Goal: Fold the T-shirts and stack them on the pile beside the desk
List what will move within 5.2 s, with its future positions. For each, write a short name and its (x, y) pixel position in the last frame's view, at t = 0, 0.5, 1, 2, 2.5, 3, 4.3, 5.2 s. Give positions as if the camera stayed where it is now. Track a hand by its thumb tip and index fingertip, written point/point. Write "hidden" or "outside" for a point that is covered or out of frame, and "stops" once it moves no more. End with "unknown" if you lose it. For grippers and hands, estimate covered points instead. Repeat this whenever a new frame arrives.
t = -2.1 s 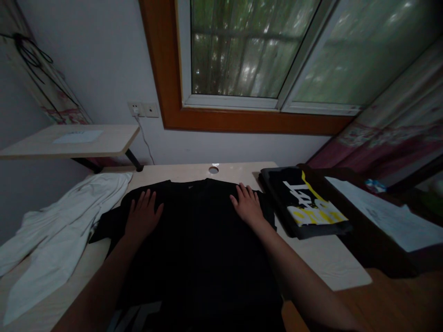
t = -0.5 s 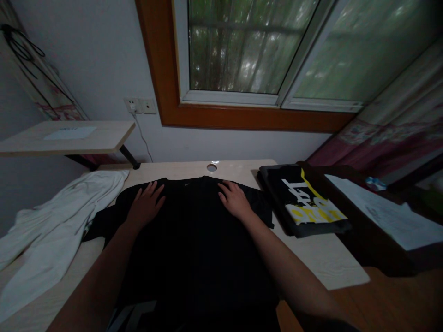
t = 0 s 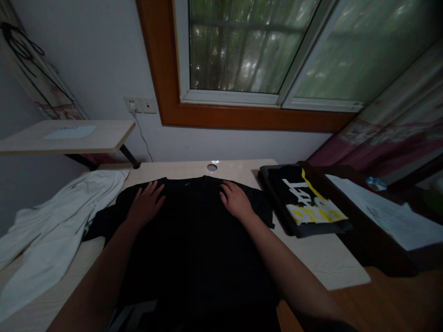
left hand: (163, 198)/(163, 186) (163, 197)/(163, 186) (162, 197)/(162, 186) (161, 197)/(162, 186) (161, 197)/(162, 187) (161, 198)/(162, 186) (126, 194)/(129, 180) (180, 202)/(175, 190)
right hand: (222, 193)/(221, 186) (223, 192)/(221, 184) (226, 191)/(226, 181) (226, 193)/(221, 181) (224, 194)/(221, 184) (229, 190)/(232, 179) (237, 187)/(237, 178) (249, 184)/(243, 177)

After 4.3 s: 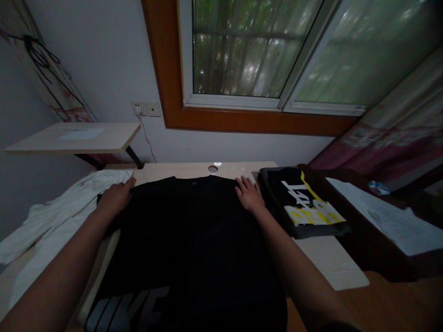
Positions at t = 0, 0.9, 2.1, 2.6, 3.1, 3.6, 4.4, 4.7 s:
black Nike T-shirt: (192, 242) (191, 241) (180, 242) stops
left hand: (130, 192)/(134, 179) (180, 201)/(177, 189) (214, 211)/(221, 204) (209, 198)/(215, 196) (208, 196)/(208, 184) (202, 197)/(205, 200) (202, 197)/(204, 196) (206, 200)/(209, 191)
right hand: (237, 188)/(237, 179) (248, 186)/(242, 179) (251, 181)/(256, 168) (240, 182)/(235, 175) (238, 218)/(235, 208) (241, 219)/(235, 214) (219, 205)/(220, 191) (211, 192)/(216, 182)

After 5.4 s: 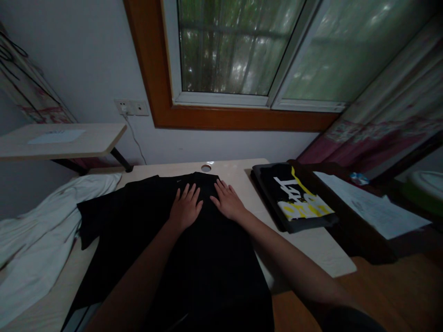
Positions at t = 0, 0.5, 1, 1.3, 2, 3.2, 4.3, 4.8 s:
black Nike T-shirt: (176, 246) (176, 247) (176, 247) (177, 248) (190, 242) stops
left hand: (201, 202)/(201, 189) (202, 202)/(200, 189) (202, 202)/(200, 189) (198, 198)/(196, 187) (158, 193)/(154, 183) (157, 192)/(156, 181) (154, 196)/(156, 186) (125, 202)/(129, 192)
right hand: (211, 197)/(215, 185) (219, 211)/(221, 196) (207, 195)/(212, 183) (208, 193)/(214, 181) (219, 189)/(224, 178) (187, 191)/(186, 180) (192, 195)/(189, 186) (196, 189)/(193, 183)

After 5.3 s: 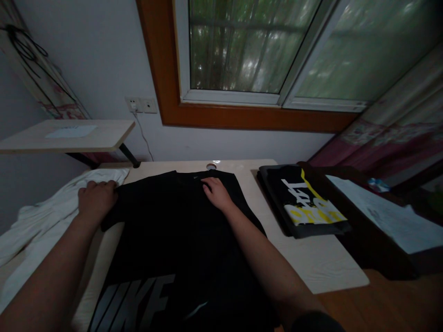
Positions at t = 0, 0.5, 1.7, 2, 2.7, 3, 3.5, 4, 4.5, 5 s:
left hand: (116, 192)/(114, 186) (150, 183)/(152, 172) (123, 228)/(134, 218) (128, 226)/(134, 214) (125, 226)/(133, 213) (123, 228)/(134, 216) (122, 229)/(135, 225) (155, 206)/(161, 191) (173, 196)/(170, 183) (175, 198)/(169, 184)
right hand: (204, 186)/(200, 182) (205, 187)/(200, 183) (203, 189)/(198, 186) (199, 192)/(194, 189) (183, 208)/(183, 208) (183, 208)/(185, 208) (186, 206)/(185, 205) (186, 205)/(185, 204) (188, 204)/(187, 204) (215, 192)/(217, 182)

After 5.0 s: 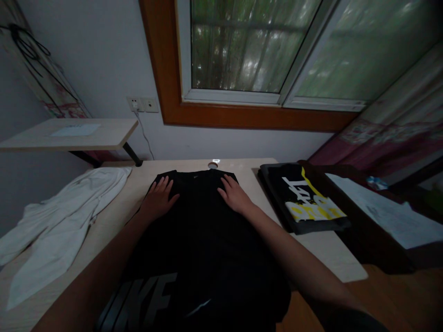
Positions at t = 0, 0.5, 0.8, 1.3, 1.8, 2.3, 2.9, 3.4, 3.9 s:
black Nike T-shirt: (194, 240) (195, 232) (196, 224) (197, 216) (196, 214) (197, 215) (197, 215) (196, 209) (196, 205)
left hand: (178, 195)/(172, 182) (178, 190)/(173, 177) (180, 183)/(175, 171) unknown
right hand: (218, 190)/(220, 180) (219, 186)/(223, 175) (218, 180)/(222, 170) (218, 172)/(222, 164) (217, 172)/(222, 164) (223, 174)/(225, 166) (231, 189)/(228, 178) (227, 178)/(226, 169) (225, 173)/(225, 165)

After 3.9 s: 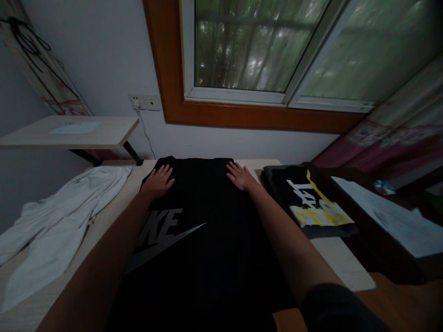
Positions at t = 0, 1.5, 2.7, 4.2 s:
black Nike T-shirt: (197, 207) (197, 212) (196, 218) (196, 218)
left hand: (173, 180)/(172, 169) (159, 222)/(163, 205) (156, 250)/(159, 226) (155, 249)/(157, 225)
right hand: (228, 174)/(227, 166) (242, 206)/(241, 194) (248, 226)/(248, 210) (248, 229)/(251, 209)

